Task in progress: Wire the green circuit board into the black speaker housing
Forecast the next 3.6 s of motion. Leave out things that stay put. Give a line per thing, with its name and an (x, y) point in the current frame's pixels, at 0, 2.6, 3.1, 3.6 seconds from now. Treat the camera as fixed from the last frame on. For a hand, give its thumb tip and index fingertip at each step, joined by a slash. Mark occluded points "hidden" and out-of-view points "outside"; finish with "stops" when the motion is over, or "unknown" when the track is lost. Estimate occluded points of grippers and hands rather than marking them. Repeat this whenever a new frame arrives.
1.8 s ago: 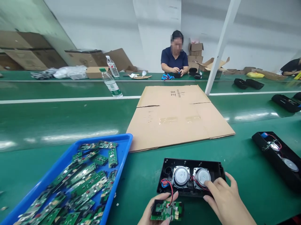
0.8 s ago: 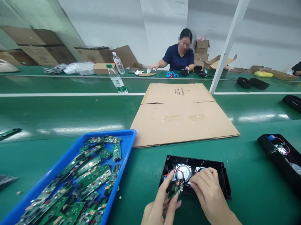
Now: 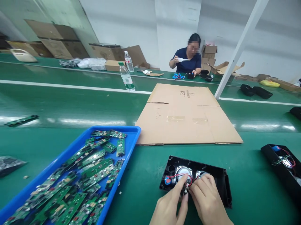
right hand: (193, 188)/(187, 194) (196, 185)/(191, 191) (194, 188)/(189, 182) (194, 188)/(191, 177)

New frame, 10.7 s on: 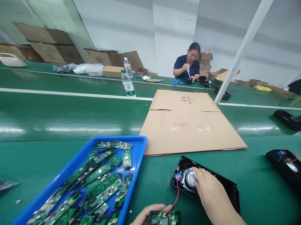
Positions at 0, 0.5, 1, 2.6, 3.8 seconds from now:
green circuit board: hidden hidden (189, 189) (198, 190) (197, 183)
right hand: (198, 179)/(190, 174) (201, 190)/(192, 188) (207, 185)/(202, 192) (209, 198)/(205, 185) (210, 204)/(207, 198)

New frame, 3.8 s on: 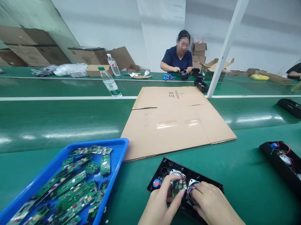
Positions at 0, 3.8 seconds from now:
green circuit board: (179, 187) (179, 194)
left hand: (181, 189)/(182, 181) (176, 197)/(185, 189)
right hand: (198, 204)/(193, 200) (187, 190)/(179, 182)

